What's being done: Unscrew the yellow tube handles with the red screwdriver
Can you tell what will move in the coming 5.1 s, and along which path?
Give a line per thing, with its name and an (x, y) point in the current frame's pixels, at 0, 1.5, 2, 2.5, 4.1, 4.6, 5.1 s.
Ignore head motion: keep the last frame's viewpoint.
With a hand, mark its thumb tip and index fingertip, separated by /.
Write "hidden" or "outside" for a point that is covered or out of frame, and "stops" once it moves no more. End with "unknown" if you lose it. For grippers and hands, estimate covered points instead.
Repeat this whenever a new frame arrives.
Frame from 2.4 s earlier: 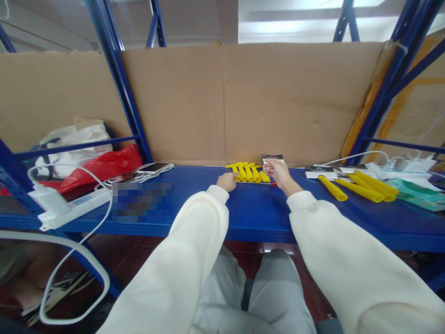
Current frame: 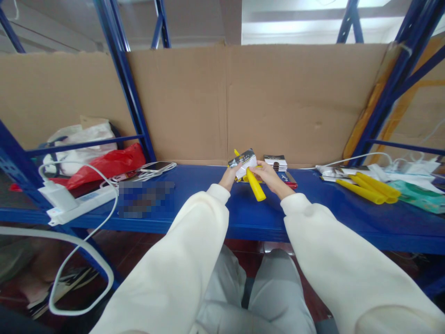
yellow T-shaped tube handle: (253, 182) (236, 184) (237, 185) (237, 185) (237, 187) stops
black and white sleeved blade: (243, 161) (274, 156) (272, 157) hidden hidden hidden hidden
left hand: (243, 160)/(246, 160) (244, 175)/(235, 166) (245, 177)/(237, 166) (245, 177)/(236, 166) (247, 178)/(238, 167) (249, 177)/(240, 165) (245, 177)/(245, 169)
right hand: (246, 168)/(249, 164) (283, 157)/(284, 154) (278, 161)/(279, 156) unknown

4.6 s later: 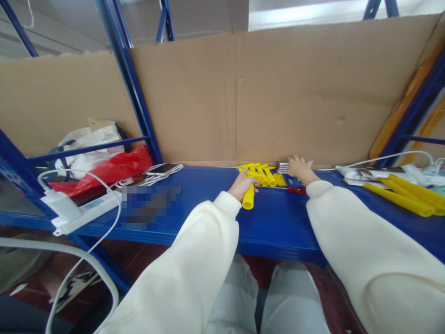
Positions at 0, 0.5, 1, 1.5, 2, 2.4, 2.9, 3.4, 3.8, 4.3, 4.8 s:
yellow T-shaped tube handle: (249, 193) (247, 196) (227, 192) (228, 192) stops
left hand: (260, 181)/(250, 167) (257, 180)/(256, 172) (234, 182)/(237, 181) (235, 188)/(237, 186) (241, 188)/(241, 187) (238, 184)/(239, 183) (239, 187)/(239, 185) stops
right hand: (285, 169)/(284, 160) (296, 170)/(294, 166) (288, 193)/(293, 192) (287, 194)/(292, 192) (288, 194)/(292, 192) (286, 190)/(289, 190) (285, 188)/(288, 188) (284, 188)/(287, 188) (284, 188)/(287, 188) (286, 187)/(287, 186) (288, 185)/(287, 186)

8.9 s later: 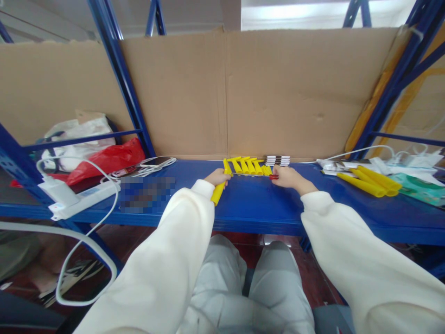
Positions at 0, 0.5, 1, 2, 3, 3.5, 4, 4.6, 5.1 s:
right hand: (273, 179)/(272, 175) (273, 180)/(272, 178) (273, 179)/(272, 178) (276, 182)/(274, 182) (235, 183)/(229, 182) (231, 183)/(229, 185) (231, 185)/(228, 185) (260, 160)/(261, 159) (285, 172)/(284, 171)

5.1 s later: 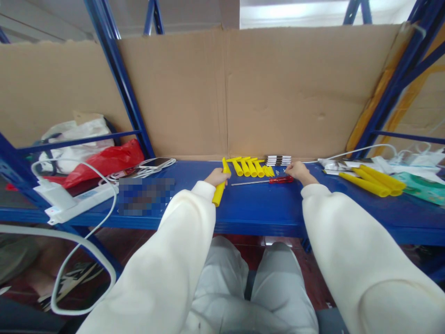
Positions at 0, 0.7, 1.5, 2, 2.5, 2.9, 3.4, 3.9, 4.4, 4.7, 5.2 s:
yellow T-shaped tube handle: (222, 184) (250, 180) (247, 175) (212, 180) (216, 181) (218, 181) stops
red screwdriver: (277, 180) (277, 180) (277, 180) (277, 180) (275, 180) (274, 178) (273, 172) stops
left hand: (228, 178)/(231, 177) (258, 166)/(261, 169) (254, 165)/(257, 164) (218, 169)/(213, 162) (221, 170)/(218, 164) (224, 171)/(221, 165) (228, 174)/(224, 166) stops
right hand: (285, 172)/(284, 171) (290, 167)/(286, 167) (280, 168)/(276, 170) (275, 171)/(273, 170) (267, 178)/(269, 180) (265, 183)/(270, 182) (266, 176)/(271, 173) stops

